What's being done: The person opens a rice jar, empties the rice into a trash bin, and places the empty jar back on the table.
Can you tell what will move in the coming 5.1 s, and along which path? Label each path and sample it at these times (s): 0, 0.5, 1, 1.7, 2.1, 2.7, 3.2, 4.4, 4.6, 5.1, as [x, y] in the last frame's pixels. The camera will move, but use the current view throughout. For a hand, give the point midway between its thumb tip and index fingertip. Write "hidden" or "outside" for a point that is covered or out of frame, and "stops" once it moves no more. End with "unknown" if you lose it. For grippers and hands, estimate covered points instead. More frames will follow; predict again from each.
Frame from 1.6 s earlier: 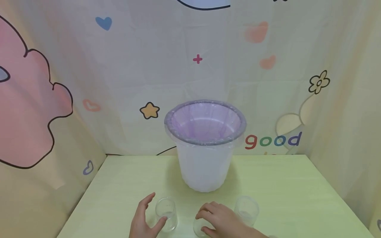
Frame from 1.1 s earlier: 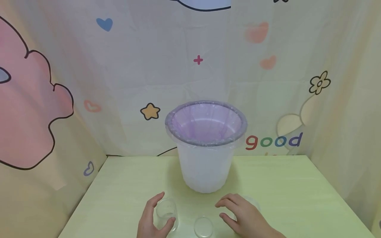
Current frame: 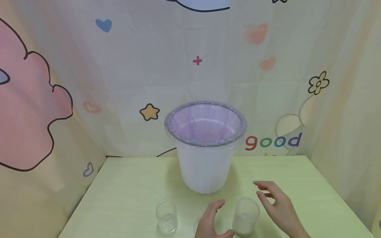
clear plastic rice jar: [245, 217] [245, 217] [246, 216] [246, 215] [248, 213] [243, 211] [235, 211] [215, 213] stops
clear round plastic lid: [247, 208] [247, 208] [247, 208] [248, 209] [250, 207] [248, 206] [242, 206] [223, 207] stops
left hand: [228, 210] [237, 211] [244, 211] [246, 210] [246, 208] [240, 206] [233, 205] [216, 206] stops
right hand: [252, 183] [258, 185] [258, 188] [254, 188] [251, 186] [242, 185] [232, 188] [216, 196] stops

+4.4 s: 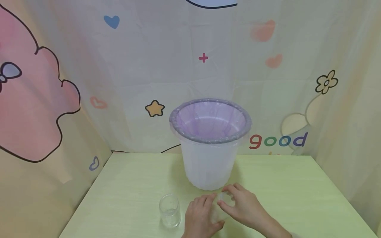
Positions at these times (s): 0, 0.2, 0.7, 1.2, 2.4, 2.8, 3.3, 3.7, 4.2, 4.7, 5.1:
clear plastic rice jar: [218, 209] [217, 209] [216, 209] [212, 211] stops
right hand: [219, 192] [218, 193] [218, 194] [211, 200] [211, 197] [214, 191] [216, 194] [214, 196] [212, 198] [213, 202] [212, 198]

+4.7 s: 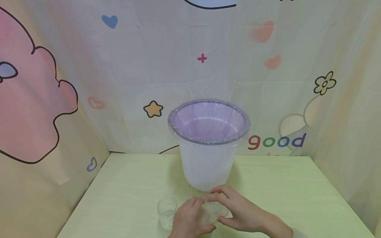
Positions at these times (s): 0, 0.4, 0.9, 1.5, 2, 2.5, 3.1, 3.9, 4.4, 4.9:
right hand: [212, 203] [210, 199] [215, 190] [214, 194] [213, 197] [211, 200] [211, 199] [212, 202] [213, 206] [212, 194]

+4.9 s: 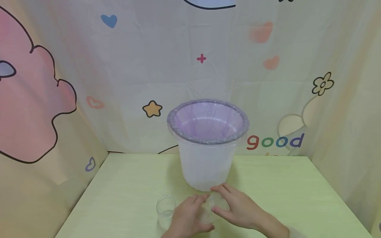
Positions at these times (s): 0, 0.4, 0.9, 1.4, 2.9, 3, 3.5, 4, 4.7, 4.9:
clear plastic rice jar: [208, 210] [208, 209] [206, 210] [205, 208] [195, 197] [195, 197] [192, 197] [192, 197] [188, 193] [186, 190]
clear round plastic lid: [218, 204] [219, 203] [218, 205] [225, 199] [233, 214] [233, 215] stops
left hand: [211, 205] [211, 204] [210, 205] [208, 204] [199, 193] [198, 193] [196, 193] [196, 193] [192, 191] [190, 189]
right hand: [211, 194] [212, 195] [212, 201] [216, 195] [224, 208] [224, 209] [225, 211] [224, 211] [224, 203] [225, 196]

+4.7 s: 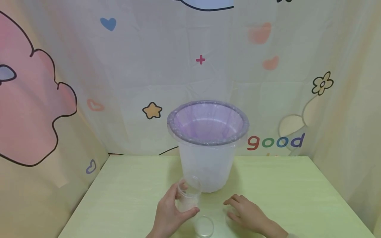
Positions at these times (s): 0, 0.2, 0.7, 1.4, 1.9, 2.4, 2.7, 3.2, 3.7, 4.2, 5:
clear plastic rice jar: [189, 194] [186, 192] [181, 182] [171, 169] [167, 162] [163, 158] [163, 156] [157, 148] [153, 126] [159, 111] [173, 107]
left hand: [193, 192] [190, 190] [186, 183] [177, 169] [173, 161] [169, 158] [168, 156] [163, 149] [159, 128] [163, 113] [175, 108]
right hand: [225, 204] [226, 197] [235, 169] [248, 122] [247, 113] [245, 115] [242, 117] stops

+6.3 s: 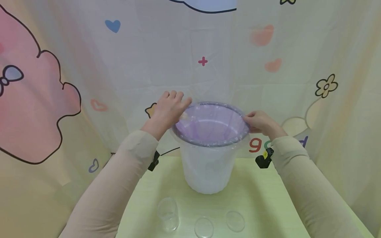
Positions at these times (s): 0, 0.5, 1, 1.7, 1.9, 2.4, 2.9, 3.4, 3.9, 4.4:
clear plastic rice jar: [182, 112] [183, 112] [184, 112] [185, 111] [185, 111] [187, 108] [188, 108] [189, 108] [187, 101] [189, 109]
left hand: [184, 108] [186, 108] [185, 107] [186, 107] [187, 108] [189, 112] [194, 114] [193, 116] [192, 106] [194, 116]

